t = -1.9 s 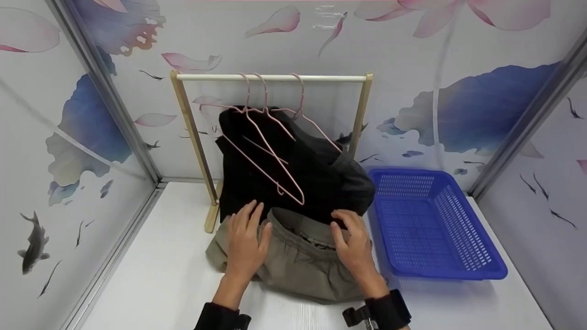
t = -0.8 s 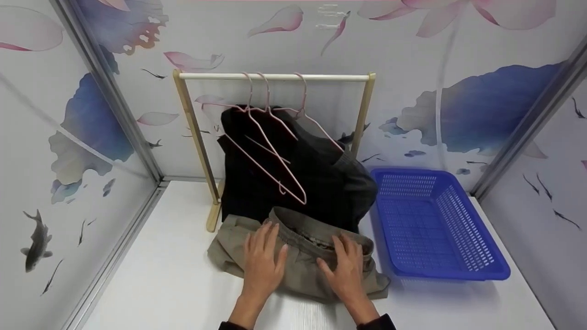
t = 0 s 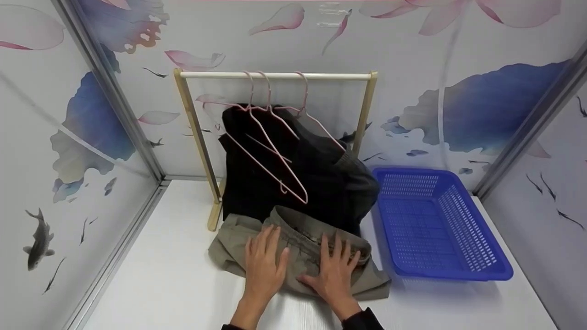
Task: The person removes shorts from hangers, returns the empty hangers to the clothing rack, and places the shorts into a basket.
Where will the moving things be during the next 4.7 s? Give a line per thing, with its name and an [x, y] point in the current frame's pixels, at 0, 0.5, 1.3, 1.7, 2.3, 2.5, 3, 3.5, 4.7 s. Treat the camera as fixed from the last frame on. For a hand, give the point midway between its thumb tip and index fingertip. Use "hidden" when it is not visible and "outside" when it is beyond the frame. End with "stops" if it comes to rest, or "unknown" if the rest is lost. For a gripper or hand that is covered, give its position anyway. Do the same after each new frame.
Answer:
khaki shorts: [301, 256] [301, 255] [304, 262] [308, 264] [308, 261] [311, 263] [321, 270] [327, 270] [347, 253]
right hand: [316, 255] [312, 251] [329, 252] [343, 247] [327, 254] [333, 251] [351, 246] [358, 248] [389, 239]

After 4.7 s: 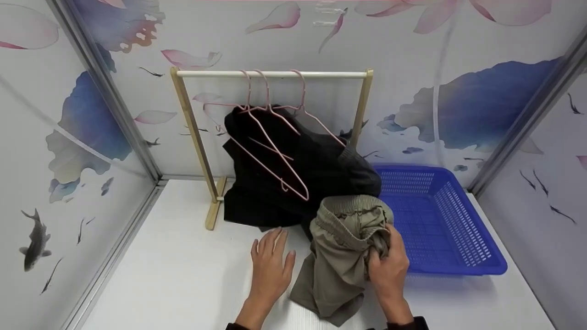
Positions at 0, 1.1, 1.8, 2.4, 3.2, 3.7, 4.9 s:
khaki shorts: [345, 249] [397, 218] [435, 203] [457, 187] [423, 222] [419, 230] [427, 230]
left hand: [295, 240] [322, 238] [332, 236] [333, 239] [329, 242] [324, 240] [308, 232]
right hand: [386, 235] [446, 210] [491, 194] [509, 188] [451, 219] [433, 227] [390, 210]

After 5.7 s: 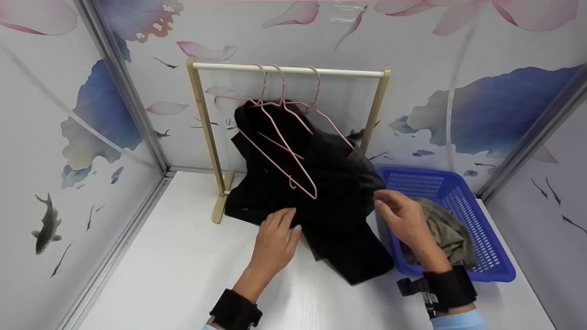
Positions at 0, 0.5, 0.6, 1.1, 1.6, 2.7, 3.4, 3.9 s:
left hand: [302, 217] [297, 210] [296, 208] [289, 204] [289, 203] [284, 204] stops
right hand: [380, 199] [373, 186] [373, 184] [363, 177] [353, 176] [341, 173] [348, 167] [354, 165]

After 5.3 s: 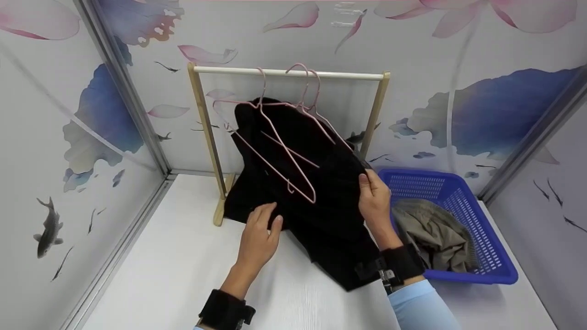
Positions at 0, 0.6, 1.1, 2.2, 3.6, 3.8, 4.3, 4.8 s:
black shorts: [310, 195] [310, 198] [310, 202] [310, 213] [306, 225] [306, 227] [304, 231] [303, 236]
pink hanger: [299, 117] [301, 122] [301, 128] [301, 151] [303, 186] [304, 190] [303, 198] [299, 210]
right hand: [362, 174] [363, 178] [365, 183] [366, 204] [372, 229] [372, 233] [370, 240] [369, 243]

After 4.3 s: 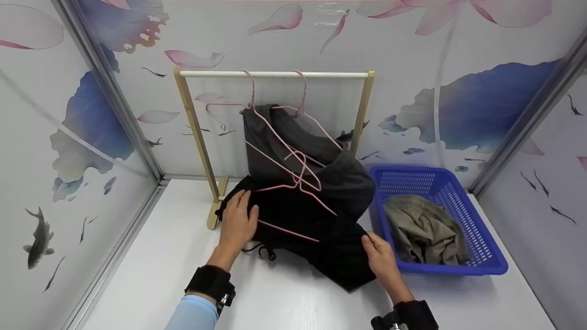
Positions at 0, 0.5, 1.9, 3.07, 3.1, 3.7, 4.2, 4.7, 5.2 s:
black shorts: [297, 231] [296, 236] [294, 242] [297, 246] [297, 246] [299, 251] [300, 252] [300, 252] [301, 247]
pink hanger: [295, 198] [292, 211] [286, 229] [297, 235] [297, 235] [308, 238] [310, 240] stops
left hand: [259, 198] [256, 203] [253, 224] [269, 222] [269, 222] [270, 226] [265, 232] [261, 232] [255, 230]
right hand: [363, 237] [362, 240] [360, 254] [340, 253] [340, 253] [355, 260] [358, 262] stops

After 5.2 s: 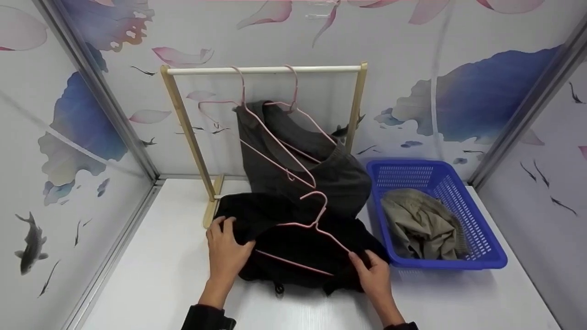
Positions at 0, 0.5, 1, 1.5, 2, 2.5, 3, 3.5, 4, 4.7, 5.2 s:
left hand: [250, 229] [242, 225] [238, 218] [233, 217] [230, 214] [224, 216] [224, 222] [226, 226] [231, 223] [243, 226] [243, 231]
right hand: [358, 258] [355, 252] stops

